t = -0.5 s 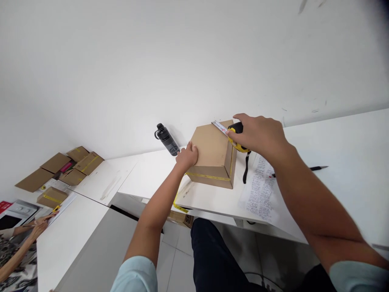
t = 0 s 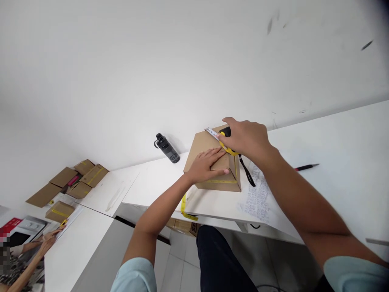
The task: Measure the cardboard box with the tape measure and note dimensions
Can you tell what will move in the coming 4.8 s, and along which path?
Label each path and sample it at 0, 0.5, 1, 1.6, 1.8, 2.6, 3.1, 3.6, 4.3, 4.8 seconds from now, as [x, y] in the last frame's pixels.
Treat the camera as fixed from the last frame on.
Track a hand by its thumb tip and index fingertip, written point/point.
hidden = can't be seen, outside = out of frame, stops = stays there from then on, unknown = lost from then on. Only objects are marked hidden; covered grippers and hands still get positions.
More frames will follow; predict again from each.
brown cardboard box with yellow tape: [214, 160] [223, 157] [225, 156] [224, 154] [220, 154] [220, 154] [220, 154] [220, 154] [220, 154] [217, 154]
yellow and black tape measure: [227, 140] [232, 133] [227, 133] [224, 132] [226, 133] [243, 150] [248, 157] [243, 156] [251, 151] [254, 123]
left hand: [230, 170]/[228, 152] [252, 155]/[220, 133] [219, 132]/[219, 133] [215, 129]/[216, 129] [214, 129]/[215, 130] [214, 129]/[216, 129] [215, 129]/[216, 128] [215, 129]/[216, 128] [213, 126]/[214, 128] [210, 127]/[207, 130]
right hand: [220, 134]/[226, 123] [222, 129]/[232, 116] [223, 129]/[227, 127] [220, 132]/[218, 127] [221, 133]/[220, 130] [237, 147]/[235, 145] [240, 153]/[242, 149] [235, 151]/[237, 145] [245, 141]/[244, 136] [255, 114]/[247, 110]

